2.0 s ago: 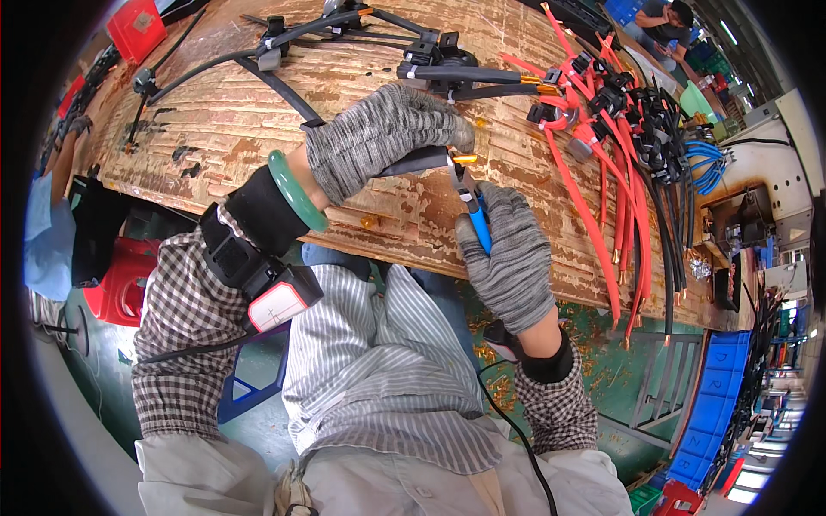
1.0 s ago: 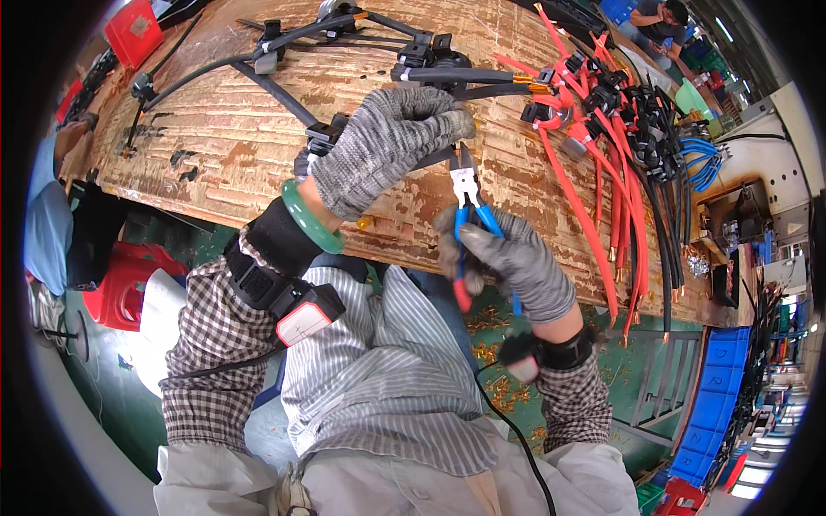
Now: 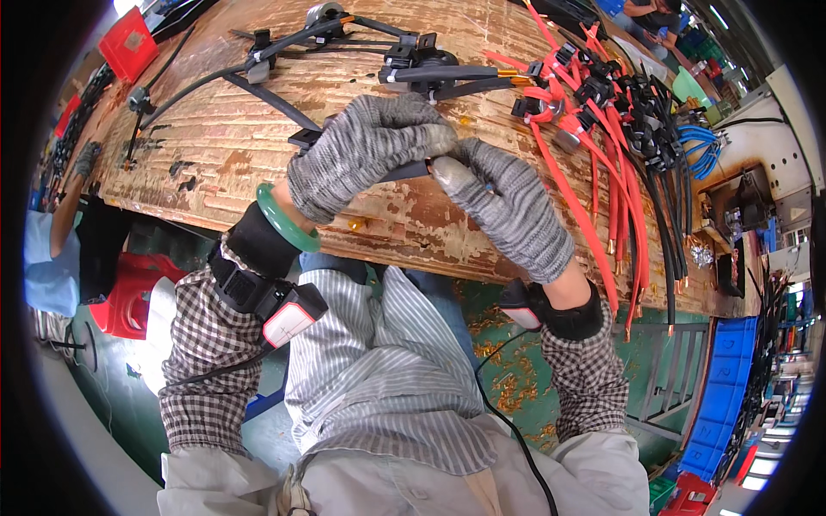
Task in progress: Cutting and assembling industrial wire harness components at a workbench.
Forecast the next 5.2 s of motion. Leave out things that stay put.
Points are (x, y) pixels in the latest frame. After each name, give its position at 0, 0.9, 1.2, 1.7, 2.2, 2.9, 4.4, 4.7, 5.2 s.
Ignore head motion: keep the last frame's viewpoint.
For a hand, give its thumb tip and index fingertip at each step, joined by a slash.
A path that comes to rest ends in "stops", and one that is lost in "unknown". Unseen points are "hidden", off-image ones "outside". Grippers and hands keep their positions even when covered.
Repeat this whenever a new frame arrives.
blue-handled cutting pliers: hidden (496, 203) (496, 203) (496, 203) (496, 203) (496, 203) (496, 203) (496, 203) (583, 198)
black sleeved cable assembly with ring core: (310, 139) (322, 138) (324, 134) (365, 135) (159, 21) (224, 179) (258, 177) (270, 142) (287, 138)
left hand: (445, 144)/(449, 144) (396, 194)/(404, 174) (408, 184)/(411, 165) (437, 188)/(451, 156) unknown
right hand: (440, 177)/(447, 157) (425, 196)/(436, 199) (435, 188)/(462, 204) (591, 191)/(581, 211) (519, 204)/(501, 200) (464, 270)/(473, 249) (528, 224)/(519, 212) (499, 235)/(509, 221) (568, 221)/(571, 219)

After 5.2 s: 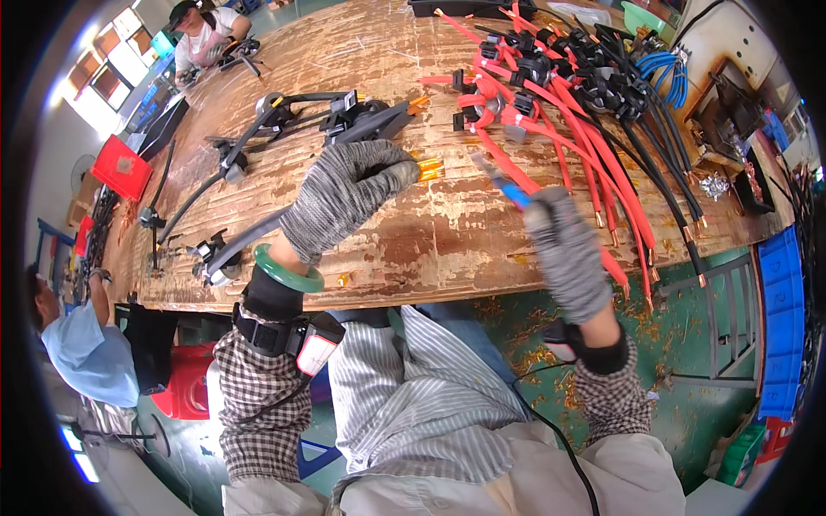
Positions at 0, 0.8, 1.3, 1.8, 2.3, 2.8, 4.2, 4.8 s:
blue-handled cutting pliers: (510, 191) (482, 219) (475, 192) (461, 218) (451, 225) (453, 201) (466, 198) (467, 188)
left hand: (413, 182)/(410, 170) (401, 183)/(400, 187) (406, 183)/(405, 187) (404, 189)/(406, 192) (398, 201)/(405, 185) (402, 200)/(406, 201) (400, 200)/(408, 193) (451, 195)/(424, 160)
right hand: (524, 215)/(530, 210) (466, 241)/(482, 205) (466, 207)/(478, 197) (453, 229)/(461, 190) (445, 237)/(453, 188) (451, 212)/(466, 163) (469, 200)/(478, 170) (467, 189)/(482, 151)

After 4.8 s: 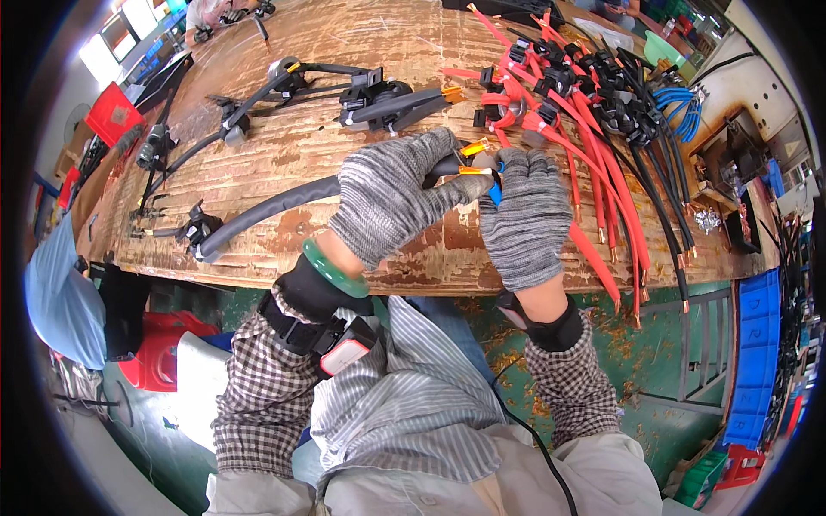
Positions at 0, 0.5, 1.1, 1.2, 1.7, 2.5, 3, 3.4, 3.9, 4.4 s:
blue-handled cutting pliers: (494, 188) (578, 192) (511, 205) (523, 206) (529, 191) (501, 246) (488, 244) (539, 197) (508, 250) (478, 228)
black sleeved cable assembly with ring core: (258, 212) (249, 201) (246, 202) (247, 204) (255, 217) (257, 228) (254, 224) (257, 220) (242, 224) (229, 217)
left hand: (476, 193)/(452, 153) (462, 179)/(437, 149) (435, 164)/(438, 142) (438, 169)/(440, 152) (441, 194)/(445, 192) (445, 238)/(444, 240) (433, 221)/(435, 221) (420, 236)/(420, 236) (414, 225)/(421, 209) (413, 167)/(414, 162)
right hand: (485, 188)/(507, 153) (560, 171)/(554, 166) (484, 211)/(492, 203) (495, 210)/(503, 201) (540, 197)/(538, 150) (496, 267)/(478, 232) (473, 255)/(479, 225) (518, 197)/(508, 206) (482, 249)/(492, 236) (462, 231)/(481, 205)

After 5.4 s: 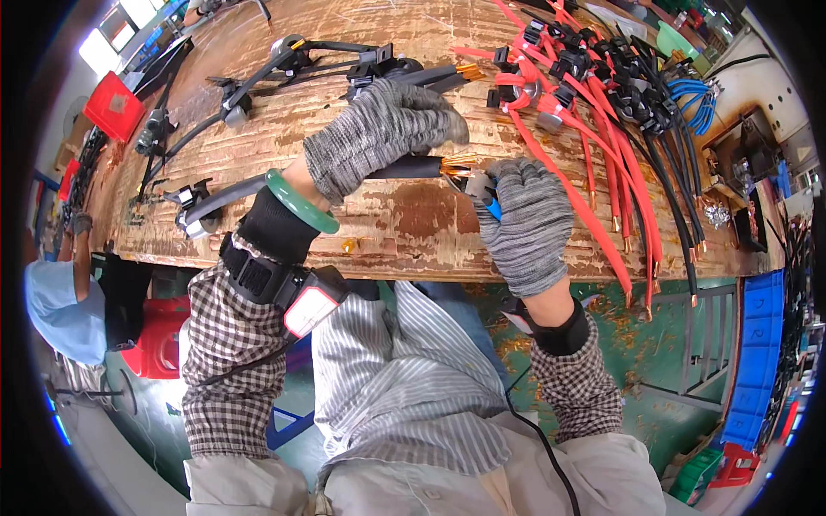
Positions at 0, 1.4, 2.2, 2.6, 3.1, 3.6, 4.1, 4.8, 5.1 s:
blue-handled cutting pliers: (485, 197) (506, 157) (524, 193) (500, 152) (491, 146) (483, 146) (482, 162) (495, 165) (488, 159)
black sleeved cable assembly with ring core: (235, 193) (243, 196) (249, 176) (259, 173) (256, 177) (257, 177) (262, 181) (259, 182) (255, 184)
left hand: (465, 132)/(464, 128) (435, 152)/(448, 124) (436, 133)/(439, 122) (438, 128)/(442, 117) (434, 122)/(439, 110) (443, 126)/(440, 111) (449, 138)/(442, 124) (441, 144)/(447, 124) (442, 142)/(446, 122)
right hand: (478, 192)/(497, 174) (537, 162)/(545, 119) (494, 216)/(498, 190) (506, 176)/(546, 114) (498, 171)/(546, 112) (472, 168)/(525, 130) (474, 176)/(500, 154) (480, 182)/(529, 158) (476, 176)/(523, 153)

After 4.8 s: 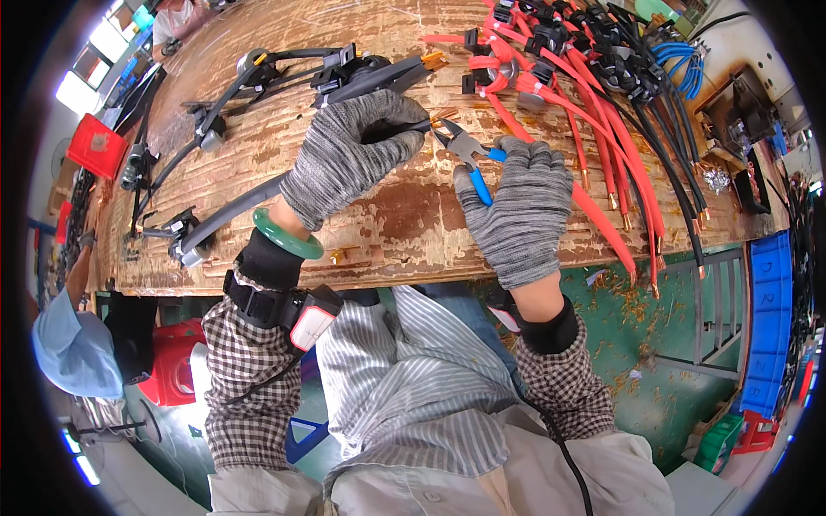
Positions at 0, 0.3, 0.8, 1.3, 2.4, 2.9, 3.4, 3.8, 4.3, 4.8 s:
blue-handled cutting pliers: (475, 157) (467, 152) (465, 149) (548, 136) hidden (532, 175) stops
black sleeved cable assembly with ring core: (235, 208) (232, 210) (232, 214) (228, 210) (202, 230) (266, 202) (521, 60) (629, 59) (604, 60) (604, 60)
black cable assembly with orange-taped ends: (365, 81) (365, 81) (365, 81) (365, 81) (365, 81) (365, 81) (365, 81) (365, 81) (368, 85) (277, 72)
left hand: (416, 141)/(420, 119) (417, 139)/(419, 117) (419, 132)/(419, 118) (409, 141)/(410, 122) (391, 187)/(372, 85) (208, 238)/(194, 223) (526, 102)/(511, 65) (425, 10)/outside (365, 106)/(372, 68) (253, 31)/(251, 25)
right hand: (465, 175)/(513, 144) (459, 169)/(507, 139) (461, 168)/(493, 137) (500, 137)/(512, 151) (435, 149)/(417, 140) (458, 158)/(440, 155) (350, 273)/(423, 112) (634, 29)/(636, 34) (607, 115)/(605, 106) (474, 219)/(483, 196)

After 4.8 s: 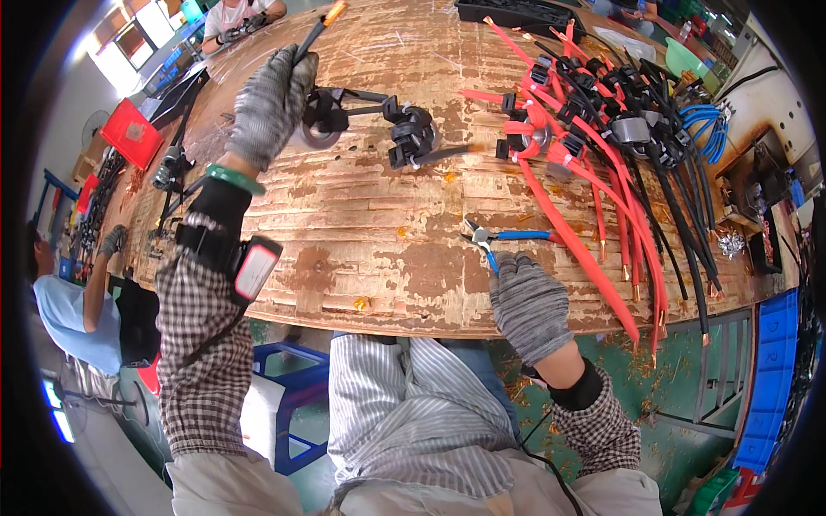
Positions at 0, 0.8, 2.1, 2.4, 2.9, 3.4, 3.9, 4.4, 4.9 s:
blue-handled cutting pliers: (494, 243) (535, 238) (508, 286) (509, 270) (480, 298) (505, 266) (495, 278) (507, 293) (535, 292)
black cable assembly with orange-taped ends: (318, 116) (329, 294) (332, 291) (334, 291) (324, 295) (328, 290) (342, 339) (339, 291) (366, 330)
left hand: (297, 70)/(295, 61) (444, 323)/(428, 293) (444, 283)/(451, 262) (452, 279)/(460, 259) (444, 271)/(447, 261) (441, 272)/(453, 255) (428, 286)/(432, 285) (489, 286)/(469, 256) (488, 277)/(488, 238)
right hand: (491, 281)/(502, 258) (549, 252)/(557, 237) (493, 291)/(502, 240) (499, 267)/(506, 215) (473, 318)/(457, 295) (494, 264)/(502, 217) (480, 268)/(482, 211) (481, 292)/(482, 258) (513, 290)/(525, 258)

